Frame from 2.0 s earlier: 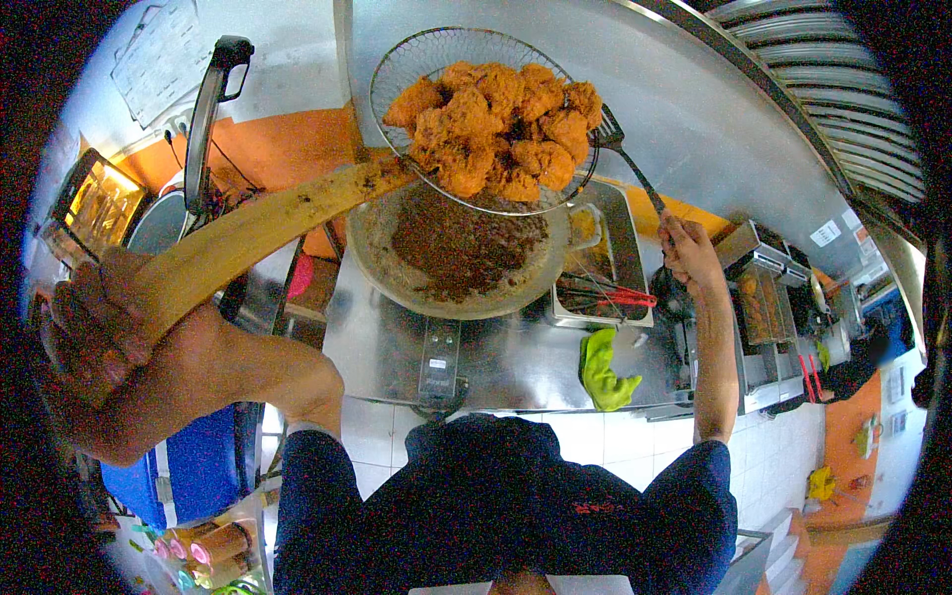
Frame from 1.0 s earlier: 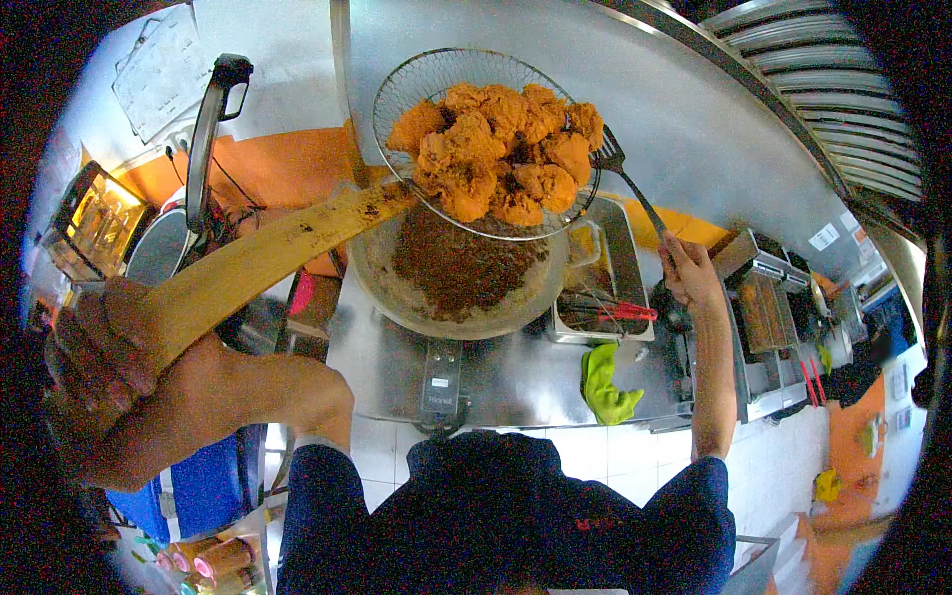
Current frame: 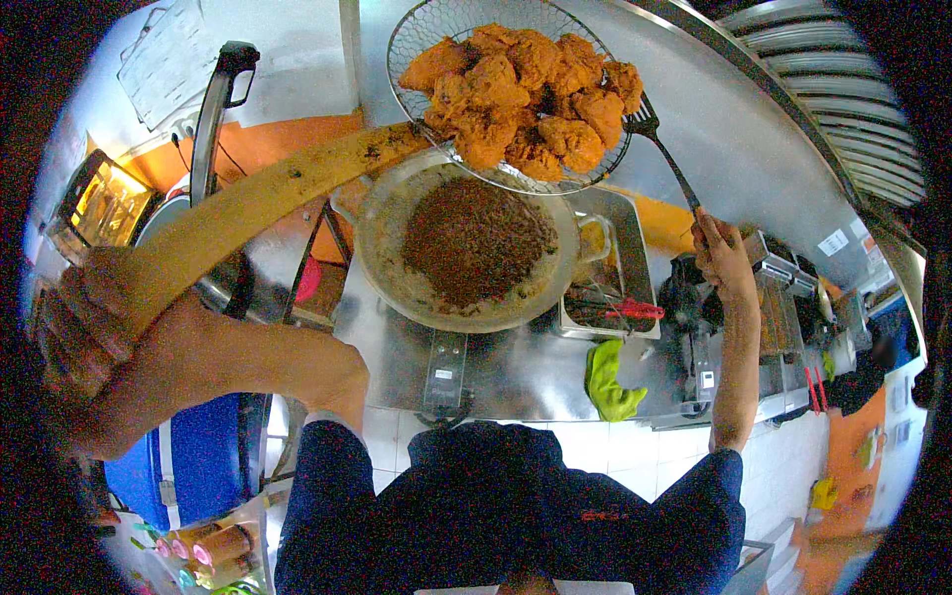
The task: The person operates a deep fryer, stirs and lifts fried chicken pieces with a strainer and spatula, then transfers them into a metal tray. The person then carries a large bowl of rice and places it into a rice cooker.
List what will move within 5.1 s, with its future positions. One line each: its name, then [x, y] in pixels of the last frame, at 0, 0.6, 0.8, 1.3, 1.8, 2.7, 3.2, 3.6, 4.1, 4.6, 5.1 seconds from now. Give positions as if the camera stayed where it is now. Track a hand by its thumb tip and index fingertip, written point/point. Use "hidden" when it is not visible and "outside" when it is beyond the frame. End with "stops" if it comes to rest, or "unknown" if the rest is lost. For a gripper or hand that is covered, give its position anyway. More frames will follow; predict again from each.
wire strainer with wooden handle holding fried chicken: [483, 110] [488, 117] [483, 102] [479, 136] [476, 167] [476, 168] [473, 107] [480, 163] [485, 110] [501, 153] [624, 180]
slotted metal spatula: [666, 155] [668, 165] [674, 152] [653, 176] [640, 206] [641, 203] [665, 160] [645, 203] [664, 163] [659, 201] [746, 213]
right hand: [706, 211]/[698, 228] [704, 218]/[696, 237] [714, 206]/[704, 223] [694, 227]/[688, 245] [672, 248]/[670, 267] [677, 240]/[673, 261] [699, 213]/[693, 233] [675, 241]/[672, 261] [700, 217]/[691, 230] [684, 231]/[681, 251] [762, 236]/[761, 249]

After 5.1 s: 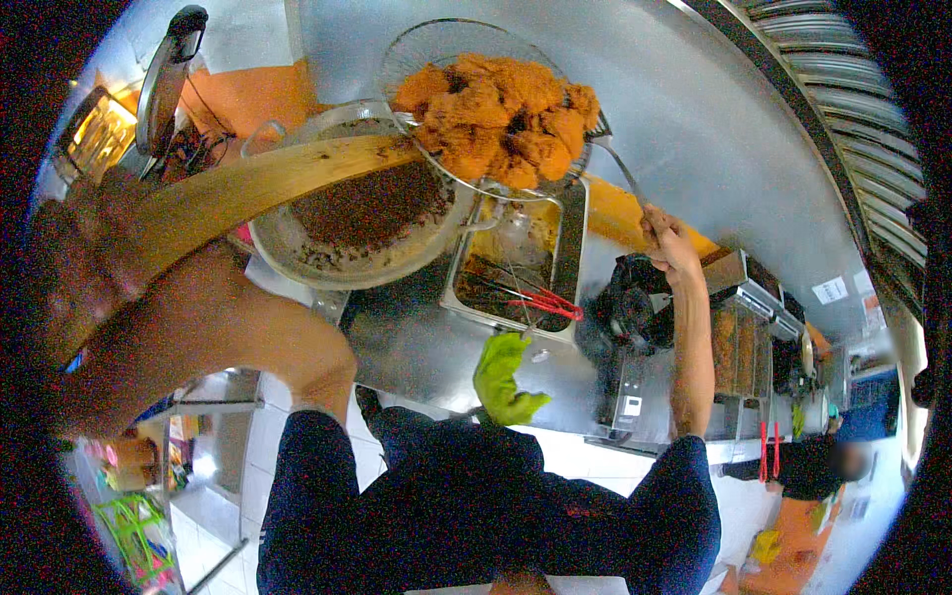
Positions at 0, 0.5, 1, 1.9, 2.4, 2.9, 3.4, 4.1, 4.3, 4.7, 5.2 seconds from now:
wire strainer with wooden handle holding fried chicken: [464, 126] [719, 231] [647, 209] [625, 247] [544, 218] stops
slotted metal spatula: [622, 167] [712, 235] [664, 231] [671, 226] [669, 303] hidden hidden hidden hidden hidden hidden
right hand: [649, 206]/[647, 227] [724, 253]/[720, 270] [676, 248]/[678, 264] [681, 247]/[682, 263] [700, 331]/[698, 338] [598, 382]/[608, 383] [603, 427]/[616, 407] [661, 534]/[662, 523] [697, 562]/[697, 556] [742, 557]/[740, 552] [779, 540]/[777, 538]

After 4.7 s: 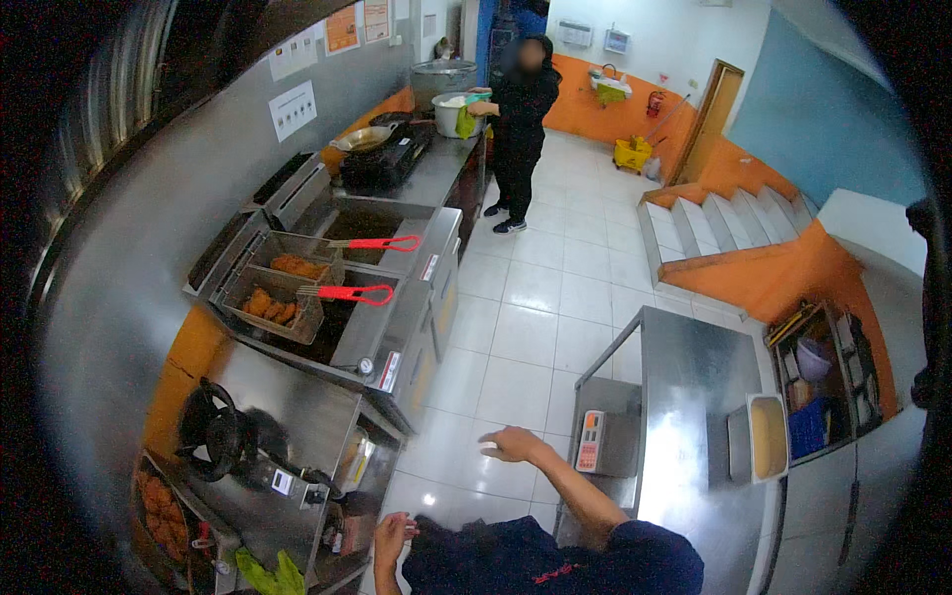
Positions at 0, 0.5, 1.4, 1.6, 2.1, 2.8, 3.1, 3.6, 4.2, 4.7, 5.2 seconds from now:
green cloth: [466, 122] [466, 122] [466, 122] [466, 122] [466, 122] [466, 122] [466, 122] [522, 99] [516, 147] [510, 159] [488, 160]
left hand: [403, 517]/[406, 516] [478, 289]/[479, 294] [509, 136]/[511, 140] [493, 123]/[494, 127] [472, 101]/[474, 103] [500, 89]/[500, 92] [509, 95]/[510, 99] [526, 95]/[526, 98] [521, 108]/[516, 115] [522, 178]/[522, 188] [415, 311]/[420, 325]
right hand: [482, 453]/[482, 442] [546, 279]/[546, 278] [529, 122]/[526, 122] [508, 113]/[505, 113] [494, 96]/[492, 99] [512, 77]/[509, 82] [498, 83]/[498, 86] [513, 98]/[513, 100] [535, 106]/[530, 108] [519, 124]/[513, 128] [486, 148]/[485, 151]

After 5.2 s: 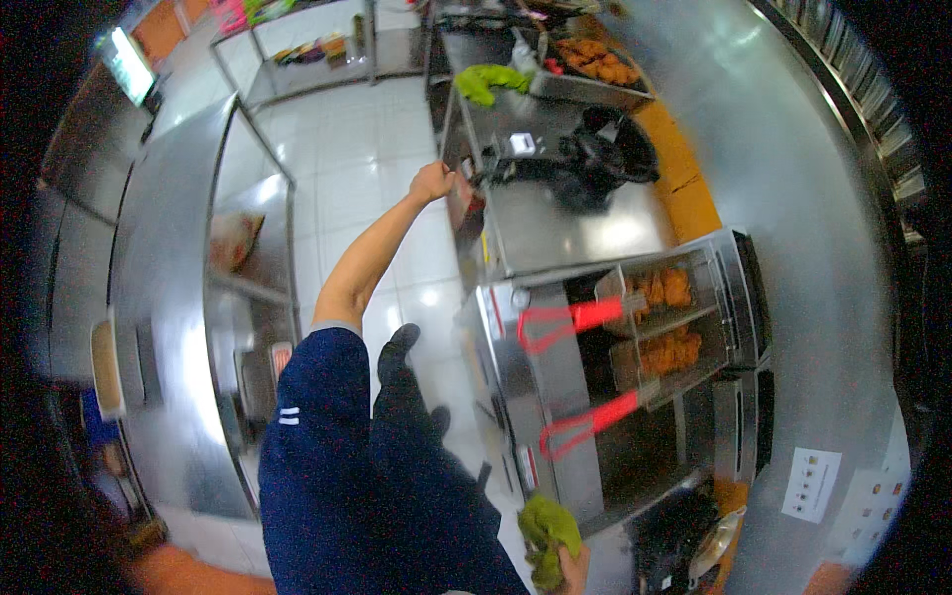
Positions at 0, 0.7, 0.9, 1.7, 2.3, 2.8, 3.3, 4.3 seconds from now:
green cloth: [488, 82] [529, 67] [545, 135] outside outside outside outside outside
green cloth: [547, 535] [493, 494] [496, 517] outside outside outside outside outside
left hand: [454, 172]/[442, 169] [522, 82]/[521, 72] [541, 144]/[540, 132] outside outside outside outside outside
right hand: [557, 539]/[557, 535] [513, 502]/[504, 508] [503, 534]/[494, 532] outside outside outside outside outside

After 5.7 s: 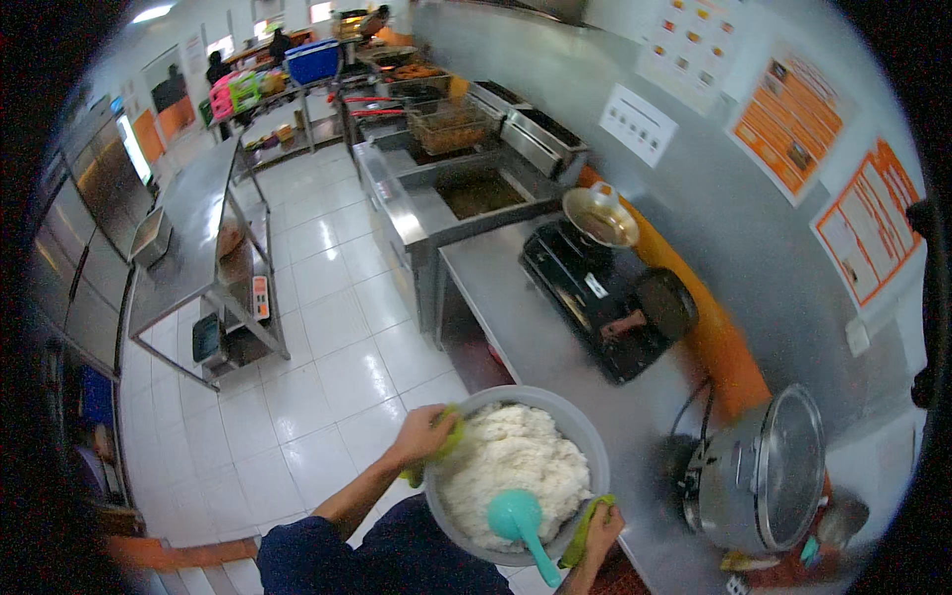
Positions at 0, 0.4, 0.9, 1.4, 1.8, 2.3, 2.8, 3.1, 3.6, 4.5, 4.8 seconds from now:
green cloth: [440, 442] [295, 369] [224, 198] [236, 129] [255, 89] [278, 53] [292, 45] [298, 48] [307, 51] [322, 68] [320, 70]
green cloth: [586, 530] [475, 390] [345, 176] [315, 103] [319, 70] [334, 38] [342, 22] [338, 25] [347, 25] [358, 50] [355, 52]
large grey bowl of rice: [515, 473] [390, 373] [288, 197] [279, 125] [289, 87] [306, 51] [318, 38] [320, 41] [330, 39] [342, 59] [340, 60]
left hand: [457, 415]/[450, 419] [299, 330]/[303, 338] [228, 178]/[232, 185] [238, 117]/[240, 121] [258, 80]/[259, 84] [280, 45]/[280, 48] [294, 32]/[295, 33] [299, 33]/[300, 37] [310, 35]/[310, 38] [327, 58]/[326, 61] [325, 61]/[324, 65]
right hand: [601, 503]/[599, 506] [478, 356]/[479, 363] [350, 161]/[351, 168] [320, 98]/[320, 103] [324, 68]/[324, 71] [339, 35]/[344, 38] [343, 37]/[347, 38] [343, 36]/[347, 37] [353, 24]/[355, 26] [364, 45]/[366, 48] [362, 47]/[363, 50]

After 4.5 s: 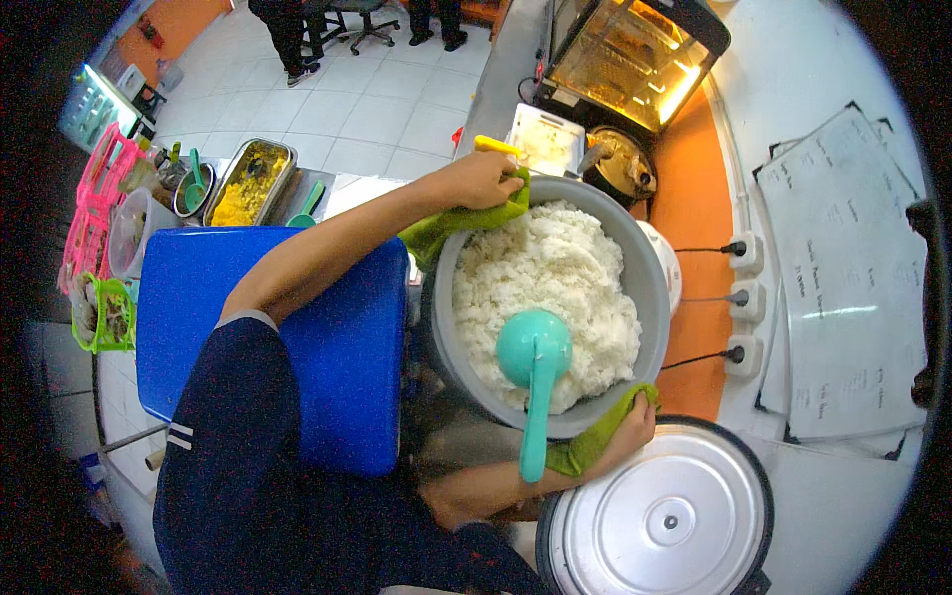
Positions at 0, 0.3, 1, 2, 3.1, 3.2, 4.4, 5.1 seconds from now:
green cloth: [464, 217] [451, 224] [395, 118] [177, 368] [342, 567] [351, 559] [384, 543] [384, 543]
green cloth: [599, 433] [585, 424] [638, 463] [389, 471] outside outside hidden hidden
large grey bowl of rice: [547, 305] [534, 309] [549, 282] stops
teal plastic rice scoop: [535, 367] [535, 367] [535, 367] [535, 367] [535, 367] [535, 367] [546, 277] [599, 264]
left hand: [521, 183]/[509, 181] [501, 195]/[490, 194] [454, 17]/[461, 14] [131, 326]/[141, 297] [363, 562]/[371, 550] [376, 557]/[381, 543] [283, 304]/[268, 256] [468, 358]/[455, 327]
right hand: [651, 391]/[643, 386] [637, 389]/[629, 386] [682, 533]/[712, 511] [437, 478]/[441, 473] [359, 586]/[371, 583] [352, 584]/[364, 580] [548, 306]/[573, 292] [599, 301]/[629, 289]

